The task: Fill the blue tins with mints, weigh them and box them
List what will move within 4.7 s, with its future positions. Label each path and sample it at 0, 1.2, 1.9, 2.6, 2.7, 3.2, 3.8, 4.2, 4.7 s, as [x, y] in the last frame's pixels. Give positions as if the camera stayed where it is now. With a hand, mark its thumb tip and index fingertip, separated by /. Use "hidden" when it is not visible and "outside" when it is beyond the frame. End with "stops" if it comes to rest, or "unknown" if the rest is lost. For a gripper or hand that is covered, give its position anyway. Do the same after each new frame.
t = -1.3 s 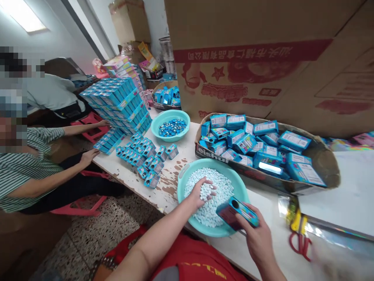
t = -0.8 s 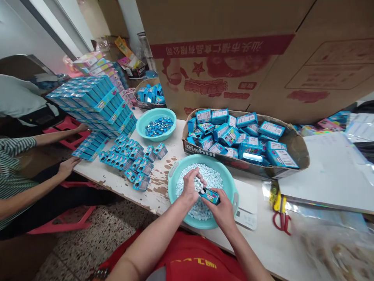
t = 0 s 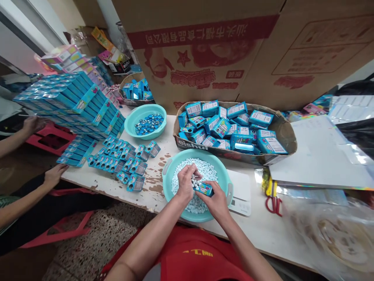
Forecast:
blue mint tin: [203, 189] [219, 185] [204, 187] [207, 187] [207, 186] [207, 185] [208, 186] [249, 184] [246, 183]
teal basin of white mints: [196, 185] [196, 185] [196, 185] [196, 185] [196, 185] [196, 185] [196, 185] [194, 183] [185, 181]
left hand: [195, 164]/[196, 170] [207, 207]/[207, 197] [194, 165]/[194, 169] [198, 161]/[197, 166] [199, 161]/[198, 166] [200, 161]/[198, 165] [194, 158]/[193, 162] [176, 161]/[174, 153] [170, 161]/[165, 157]
right hand: [197, 190]/[201, 183] [213, 188]/[218, 180] [199, 188]/[203, 182] [200, 189]/[204, 181] unknown

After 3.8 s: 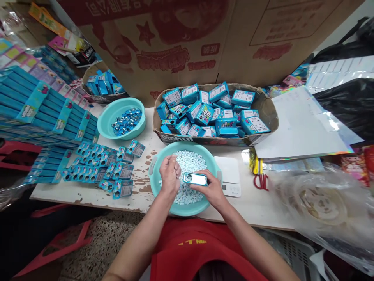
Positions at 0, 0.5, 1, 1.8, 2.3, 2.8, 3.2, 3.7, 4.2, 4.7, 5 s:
blue mint tin: [195, 180] [235, 170] [233, 168] [233, 168] [211, 175] [194, 179] [200, 178] [235, 167] stops
blue mint tin: hidden hidden hidden hidden hidden hidden [168, 129] [169, 117] [180, 124] [195, 190] [208, 184]
teal basin of white mints: [185, 178] [183, 178] [174, 177] [177, 177] stops
left hand: [176, 154]/[176, 159] [161, 159]/[158, 151] [154, 159]/[149, 156] [182, 172]/[182, 176] [180, 156]/[182, 162] [178, 153]/[182, 162] [173, 153]/[176, 160] [172, 123]/[174, 120] [179, 135]/[173, 126] [177, 176]/[169, 170] [189, 179]/[187, 178]
right hand: [189, 184]/[193, 174] [231, 174]/[238, 165] [241, 175]/[249, 168] [249, 177]/[253, 174] [207, 178]/[212, 169] [189, 182]/[192, 173] [197, 181]/[201, 172] [234, 168]/[242, 162] [227, 186]/[239, 172] [191, 196]/[192, 183] [202, 187]/[207, 180]

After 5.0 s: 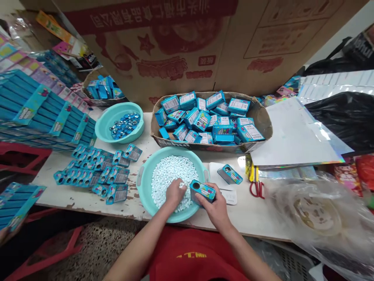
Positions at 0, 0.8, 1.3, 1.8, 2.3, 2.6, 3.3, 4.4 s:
blue mint tin: [203, 192] [178, 185] [182, 182] [183, 185] [182, 183] [184, 183] [198, 171] [184, 187]
left hand: [185, 186]/[184, 185] [166, 162]/[165, 162] [167, 161]/[171, 167] [170, 161]/[173, 165] [173, 162]/[176, 165] [177, 163]/[180, 167] [196, 193]/[195, 189] [168, 163]/[167, 165]
right hand: [197, 194]/[202, 187] [176, 188]/[178, 180] [179, 187]/[181, 179] [181, 187]/[183, 179] [181, 187]/[181, 178] [181, 186]/[182, 179] [195, 177]/[203, 167] [180, 189]/[183, 181]

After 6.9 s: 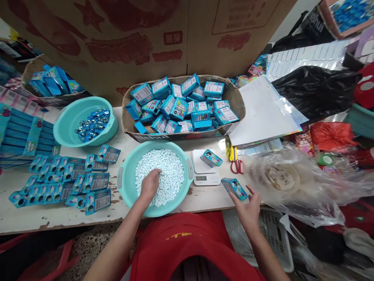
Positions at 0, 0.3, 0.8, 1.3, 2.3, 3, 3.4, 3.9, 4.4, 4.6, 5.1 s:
blue mint tin: [212, 159] [211, 160] [178, 169] [178, 170] [207, 160] [207, 160] [207, 160] [207, 160] [210, 160] [209, 160] [106, 172]
blue mint tin: [235, 190] [230, 181] [230, 181] [230, 181] [230, 181] [230, 181] [230, 181] [230, 181] [230, 181] [231, 179] [220, 173]
left hand: [159, 175]/[163, 174] [163, 175]/[166, 172] [154, 154]/[167, 155] [169, 161]/[170, 161] [165, 174]/[165, 171] [199, 159]/[201, 151] [181, 163]/[182, 162] [176, 174]/[178, 176] [202, 158]/[210, 153] [203, 163]/[207, 156] [106, 171]/[94, 167]
right hand: [232, 191]/[244, 186] [212, 165]/[222, 157] [184, 171]/[187, 160] [178, 172]/[180, 163] [233, 178]/[236, 171] [232, 189]/[237, 182] [230, 182]/[237, 175] [228, 178]/[231, 173] [228, 181]/[236, 175] [227, 179]/[234, 175] [219, 175]/[225, 167]

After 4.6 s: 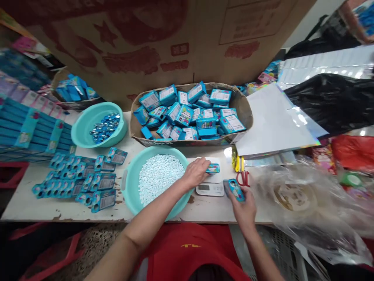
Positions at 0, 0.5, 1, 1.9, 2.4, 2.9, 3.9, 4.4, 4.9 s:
blue mint tin: [212, 169] [114, 172] stops
blue mint tin: [234, 190] [223, 183] [208, 171] [208, 171] [213, 172] [187, 184] [211, 168] stops
blue mint tin: [184, 116] [184, 116] [184, 116] [184, 116] [184, 116] [184, 116] [184, 116] [187, 116] [188, 150]
left hand: [205, 172]/[210, 165] [113, 172]/[102, 167] [172, 186]/[171, 179] [160, 167]/[163, 172] [165, 173]/[164, 176] [175, 180]/[183, 181] [189, 121]/[181, 118] [186, 125]/[181, 115] unknown
right hand: [230, 191]/[238, 186] [221, 186]/[228, 178] [213, 177]/[221, 167] [217, 178]/[222, 171] [211, 176]/[217, 171] [181, 187]/[185, 179] [218, 175]/[225, 167] [215, 177]/[218, 168] [221, 193]/[230, 182]

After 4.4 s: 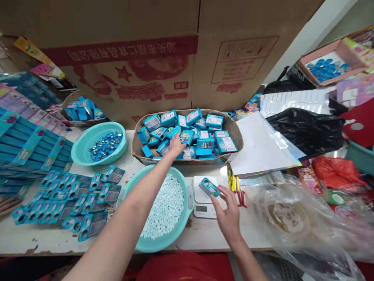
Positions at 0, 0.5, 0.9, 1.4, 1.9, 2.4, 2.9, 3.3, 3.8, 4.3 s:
blue mint tin: [186, 137] [188, 169] [191, 215] [200, 219] [184, 210] [174, 205] [172, 203] [170, 201] [168, 202] [172, 200]
right hand: [214, 197]/[216, 188] [220, 214]/[227, 202] [183, 223]/[183, 204] [191, 223]/[198, 212] [177, 216]/[183, 201] [164, 214]/[166, 203] [163, 212]/[168, 200] [162, 210]/[166, 198] [160, 210]/[164, 198] [164, 207]/[169, 196]

